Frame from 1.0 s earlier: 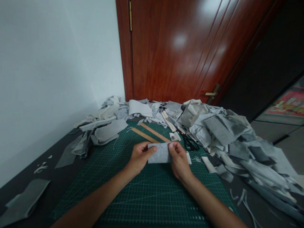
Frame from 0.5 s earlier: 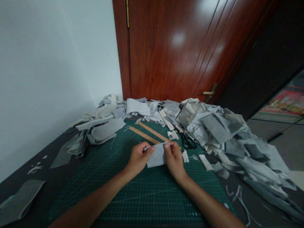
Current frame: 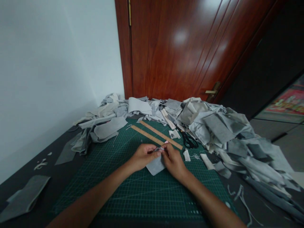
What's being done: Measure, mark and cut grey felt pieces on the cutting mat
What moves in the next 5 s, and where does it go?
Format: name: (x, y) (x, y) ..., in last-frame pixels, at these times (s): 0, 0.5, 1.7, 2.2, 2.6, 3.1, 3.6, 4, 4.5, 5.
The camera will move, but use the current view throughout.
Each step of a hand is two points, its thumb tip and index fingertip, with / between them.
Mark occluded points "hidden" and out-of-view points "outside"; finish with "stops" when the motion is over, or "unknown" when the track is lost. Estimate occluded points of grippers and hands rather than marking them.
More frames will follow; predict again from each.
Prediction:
small grey felt piece: (156, 163) (158, 153) (160, 151) (159, 150) (154, 144) (157, 142) (161, 147) (161, 149) (160, 152) (157, 156)
left hand: (162, 153)/(159, 157) (157, 144)/(156, 150) (157, 145)/(153, 153) (157, 145)/(154, 152) (152, 140)/(151, 144) (157, 144)/(154, 146) (164, 154)/(161, 152) (158, 146)/(155, 148) (159, 150)/(159, 140) (162, 152)/(162, 149)
right hand: (162, 150)/(161, 151) (165, 142)/(162, 141) (165, 142)/(162, 148) (167, 142)/(163, 142) (165, 148)/(159, 141) (163, 148)/(162, 151) (168, 142)/(168, 148) (167, 142)/(168, 148) (163, 147)/(163, 151) (160, 151)/(160, 155)

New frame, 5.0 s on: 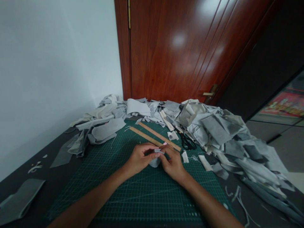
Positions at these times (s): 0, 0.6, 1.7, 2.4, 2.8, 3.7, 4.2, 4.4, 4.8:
small grey felt piece: (156, 158) (155, 157) (153, 158) (153, 156) (154, 160) (160, 154) (163, 149) stops
left hand: (160, 154)/(160, 151) (161, 153)/(158, 155) (156, 149)/(155, 151) (154, 149)/(154, 149) (156, 151)/(156, 152) (161, 157)/(159, 150) (164, 157)/(157, 152) (163, 156)/(158, 153) (164, 158)/(160, 151)
right hand: (159, 153)/(159, 157) (160, 151)/(160, 156) (156, 155)/(157, 157) (166, 143)/(163, 140) (155, 153)/(156, 154) (166, 144)/(166, 148) (173, 141)/(172, 145) stops

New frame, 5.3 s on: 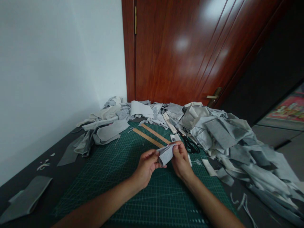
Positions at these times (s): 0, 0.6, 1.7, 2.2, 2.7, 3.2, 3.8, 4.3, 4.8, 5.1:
small grey felt piece: (166, 154) (164, 153) (160, 152) (161, 154) (161, 155) (160, 154) (160, 154) (158, 153) (164, 150) (161, 152)
left hand: (161, 153)/(162, 155) (163, 158)/(153, 147) (158, 149)/(159, 152) (159, 151)/(160, 155) (157, 155)/(161, 158) (158, 155)/(162, 155) (158, 155)/(163, 156) (157, 155)/(160, 156) (157, 149)/(157, 149) (156, 146)/(154, 148)
right hand: (176, 145)/(174, 148) (174, 146)/(172, 148) (171, 149)/(168, 152) (161, 155)/(161, 150) (159, 156)/(159, 153) (159, 155)/(160, 153) (159, 155)/(161, 155) (160, 155)/(157, 153) (173, 144)/(174, 142) (171, 146)/(173, 145)

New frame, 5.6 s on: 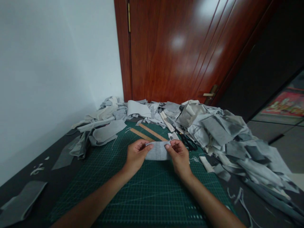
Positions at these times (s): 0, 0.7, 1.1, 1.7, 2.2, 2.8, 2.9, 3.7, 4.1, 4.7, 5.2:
small grey felt piece: (158, 151) (158, 150) (158, 150) (159, 150) (157, 150) (156, 151) (156, 151) (158, 151) (155, 159) (153, 162) (158, 165)
left hand: (153, 145)/(150, 146) (151, 144)/(148, 144) (151, 143)/(149, 144) (151, 144)/(147, 141) (150, 144)/(149, 140) (147, 142)/(147, 142) (147, 142)/(147, 142) (149, 143)/(149, 142) (147, 152)/(148, 154) (143, 155)/(145, 155) (161, 162)/(162, 148)
right hand: (167, 145)/(171, 144) (168, 144)/(171, 145) (170, 143)/(171, 145) (171, 143)/(175, 139) (167, 144)/(169, 143) (166, 145)/(166, 146) (166, 145)/(166, 146) (169, 144)/(171, 139) (165, 151)/(162, 153) (163, 156)/(155, 155) (161, 156)/(156, 154)

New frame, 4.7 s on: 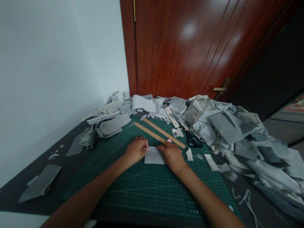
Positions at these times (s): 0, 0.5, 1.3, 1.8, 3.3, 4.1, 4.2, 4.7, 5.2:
small grey felt piece: (155, 156) (159, 159) (160, 158) (159, 156) (162, 156) (160, 154) (160, 154) (159, 158) (159, 160)
left hand: (146, 149)/(148, 149) (163, 156)/(164, 142) (174, 181)/(167, 153) (174, 187)/(169, 156) (160, 169)/(167, 154) (172, 177)/(165, 151) (171, 176)/(164, 150) (168, 174)/(158, 161) (156, 157)/(157, 156)
right hand: (165, 151)/(157, 149) (164, 151)/(159, 148) (164, 144)/(159, 144) (164, 141)/(162, 145) (168, 154)/(165, 157) (159, 146)/(160, 157) (157, 149)/(160, 159) (159, 161)/(158, 162) (162, 161)/(159, 162)

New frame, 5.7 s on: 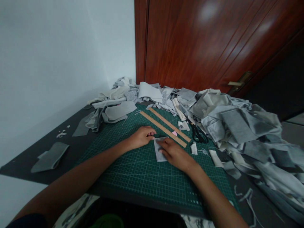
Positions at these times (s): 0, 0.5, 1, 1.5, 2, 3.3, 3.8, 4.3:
left hand: (153, 137)/(156, 136) (159, 144)/(159, 147) (159, 146)/(159, 149) (155, 140)/(159, 140) (155, 146)/(159, 145) (159, 150)/(160, 154) (156, 152)/(156, 155) (156, 152)/(159, 154)
right hand: (161, 151)/(156, 144) (162, 146)/(159, 146) (167, 140)/(168, 140) (167, 140)/(169, 140) (168, 139)/(170, 140) (170, 140)/(169, 140) stops

